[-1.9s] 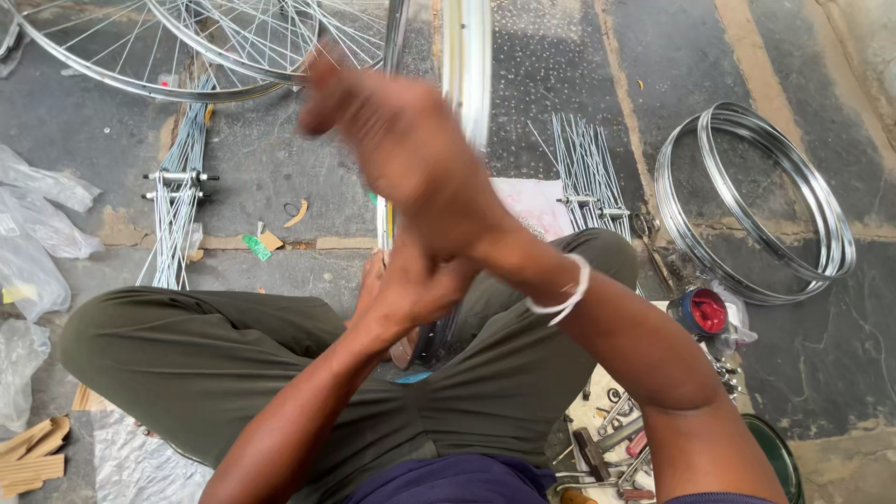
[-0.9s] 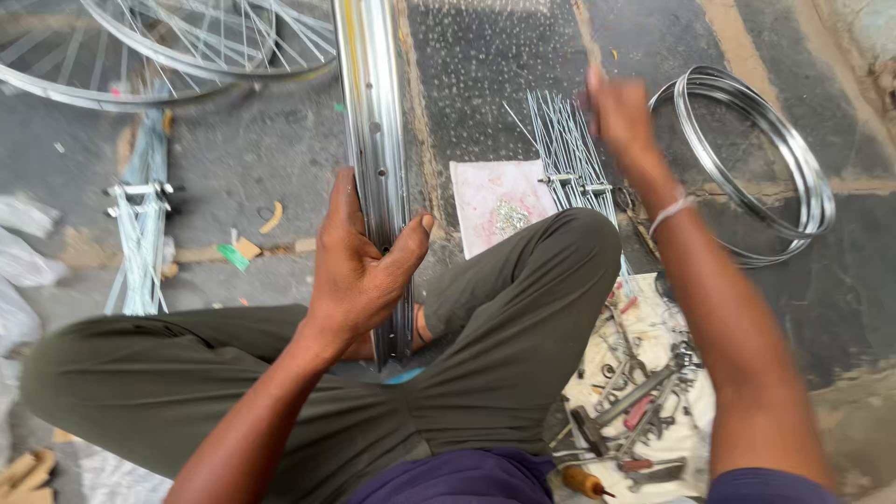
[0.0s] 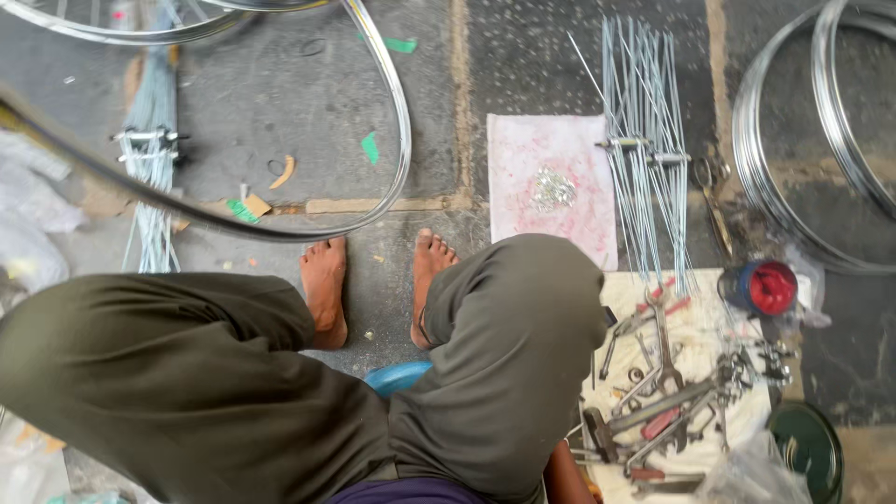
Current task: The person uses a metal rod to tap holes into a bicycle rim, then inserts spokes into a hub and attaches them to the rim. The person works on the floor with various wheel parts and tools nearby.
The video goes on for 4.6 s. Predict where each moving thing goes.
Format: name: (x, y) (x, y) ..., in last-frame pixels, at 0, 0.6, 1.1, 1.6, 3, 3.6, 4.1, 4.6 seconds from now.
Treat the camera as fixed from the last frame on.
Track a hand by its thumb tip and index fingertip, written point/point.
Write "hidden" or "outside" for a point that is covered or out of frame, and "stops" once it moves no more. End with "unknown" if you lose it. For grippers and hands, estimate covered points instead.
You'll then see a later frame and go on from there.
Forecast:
bare chrome bicycle rim: (182, 84) (444, 58) (426, 8) (358, 1) (338, 106) stops
chrome hub with loose spokes: (147, 155) (147, 155) (147, 155) (147, 155) (156, 157) (92, 172) outside (306, 114)
left hand: outside outside outside outside (138, 114)/(103, 106) (43, 144)/(10, 128) outside outside
right hand: (530, 332)/(532, 342) (406, 84)/(490, 10) (441, 244)/(465, 225) (563, 359)/(576, 336) (512, 277)/(516, 276) (490, 277)/(496, 273) (353, 196)/(367, 143) (332, 69)/(374, 81)

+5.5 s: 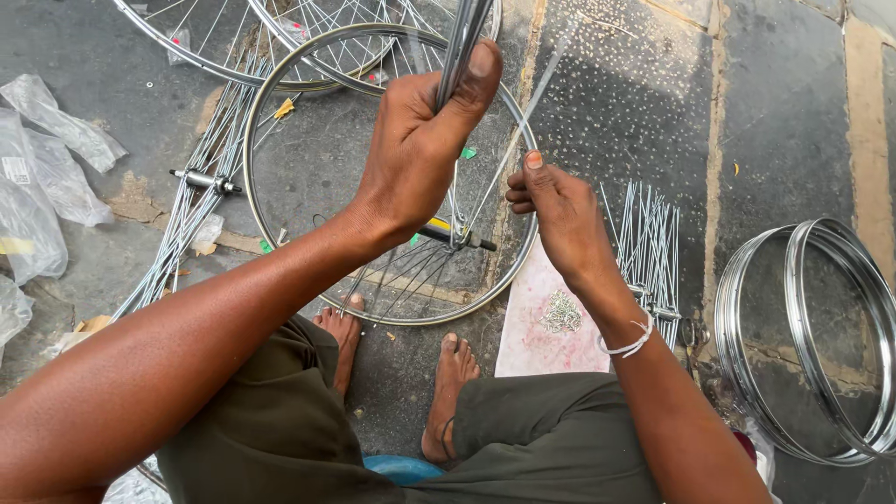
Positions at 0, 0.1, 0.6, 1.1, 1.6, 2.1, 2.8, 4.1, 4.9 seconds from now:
chrome hub with loose spokes: (440, 231) (446, 225) (460, 209) (463, 214) (463, 213) (461, 229) (453, 225) (465, 240) (465, 261)
left hand: (478, 64)/(438, 153) (478, 76)/(438, 154) (409, 18)/(389, 106) (422, 29)/(391, 112) (416, 28)/(396, 108) (383, 4)/(379, 94) (386, 11)/(382, 95) (479, 83)/(451, 150) (511, 151)/(471, 202)
right hand: (535, 157)/(511, 191) (534, 159)/(511, 194) (551, 161)/(525, 194) (543, 166)/(520, 202) (545, 166)/(519, 199) (565, 162)/(514, 188) (546, 163)/(511, 196) (463, 198)/(469, 174) (487, 210)/(480, 183)

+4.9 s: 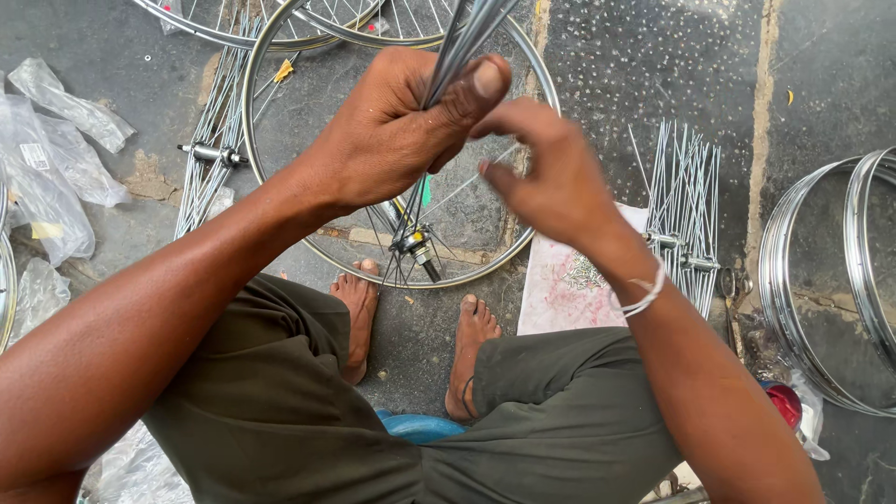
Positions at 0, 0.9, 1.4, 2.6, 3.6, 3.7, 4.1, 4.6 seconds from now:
chrome hub with loose spokes: (407, 232) (373, 237) (386, 182) (399, 234) (368, 219) (367, 220) (376, 230) (381, 226)
left hand: (485, 88)/(452, 155) (497, 198)/(478, 179) outside/(408, 65) (338, 25)/(362, 159) (420, 48)/(411, 130) (423, 51)/(414, 136) (394, 15)/(415, 109) (395, 25)/(424, 103)
right hand: (481, 163)/(470, 132) (569, 150)/(592, 106) (560, 125)/(571, 106) (433, 290)/(436, 269) (440, 247)/(436, 232) (439, 246)/(437, 229) (440, 254)/(432, 246) (422, 265)/(427, 253)

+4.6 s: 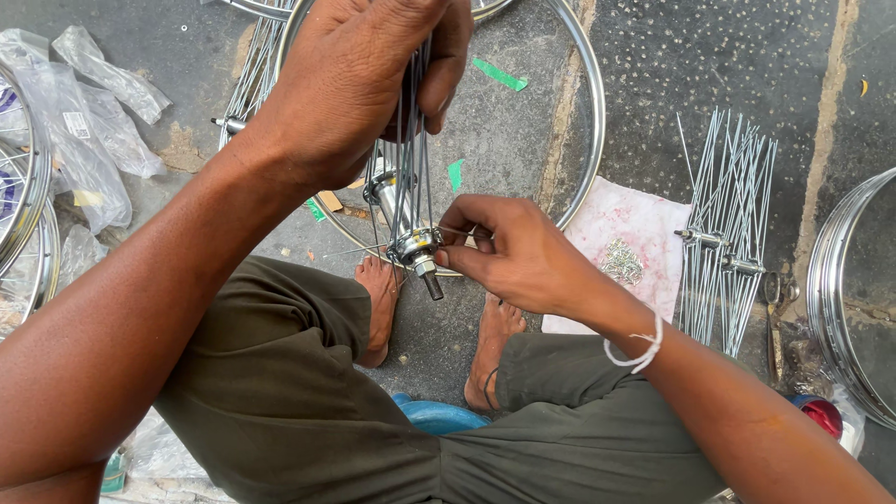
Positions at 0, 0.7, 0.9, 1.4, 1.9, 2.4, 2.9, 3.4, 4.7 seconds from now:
chrome hub with loose spokes: (402, 217) (382, 241) (378, 237) (391, 237) (402, 224) (408, 194) (361, 194) (367, 178) (390, 163)
left hand: outside/(452, 84) (555, 181)/(525, 170) (528, 92)/(489, 155) (491, 56)/(494, 120) (523, 82)/(508, 116) outside outside outside outside
right hand: (444, 258)/(450, 244) (620, 115)/(697, 40) (570, 137)/(569, 114) (462, 212)/(457, 204) (455, 197)/(447, 184) (495, 118)/(444, 198) (440, 248)/(416, 223) (446, 236)/(440, 215) (432, 244)/(437, 224)

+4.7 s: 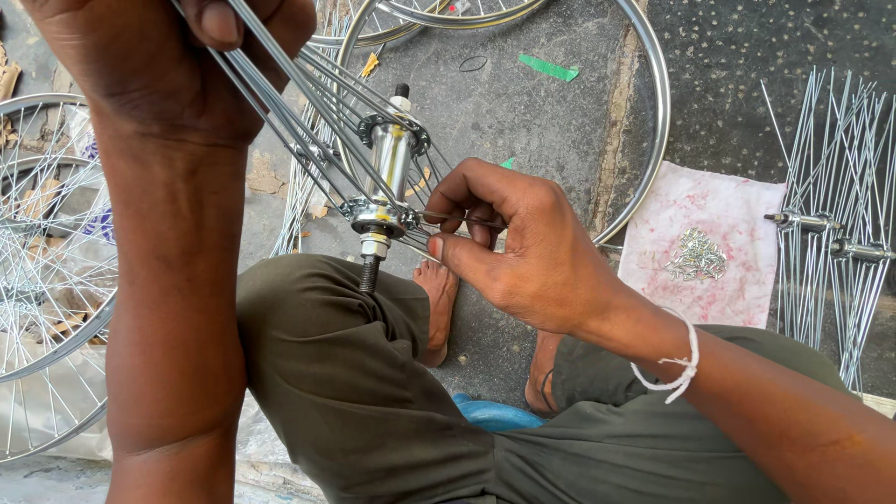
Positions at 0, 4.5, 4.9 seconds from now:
chrome hub with loose spokes: (386, 174) (399, 143) (375, 213)
right hand: (435, 249)/(439, 229) (430, 227)/(435, 208) (442, 274)/(444, 254)

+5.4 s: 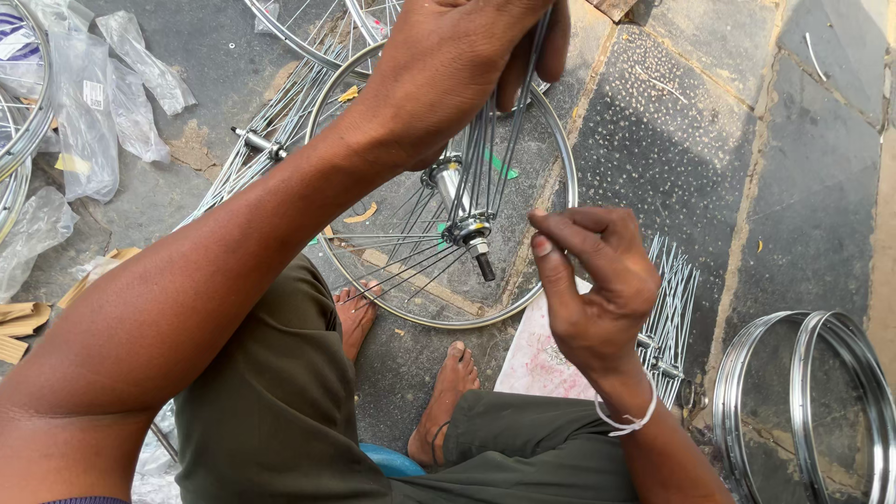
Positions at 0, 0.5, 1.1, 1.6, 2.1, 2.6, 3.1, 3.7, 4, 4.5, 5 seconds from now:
chrome hub with loose spokes: (456, 197) (459, 205) (454, 207) (461, 208) (461, 205) (458, 204) (456, 203) (459, 205) (461, 208) (471, 221) (518, 240)
left hand: outside/(553, 48) outside/(572, 65) outside/(576, 64) outside/(566, 86) outside/(561, 93) (582, 21)/(565, 102) (566, 23)/(569, 98) (596, 24)/(588, 92) (602, 26)/(613, 73) (596, 54)/(569, 60) (613, 58)/(570, 96)
right hand: (543, 238)/(540, 219) (515, 238)/(512, 217) (523, 237)/(515, 222) (517, 223)/(544, 191) (502, 219)/(529, 187) (495, 215)/(524, 179) (485, 222)/(525, 181) (481, 225)/(527, 180) (471, 225)/(529, 175) (528, 156)/(518, 180) (579, 172)/(544, 184)

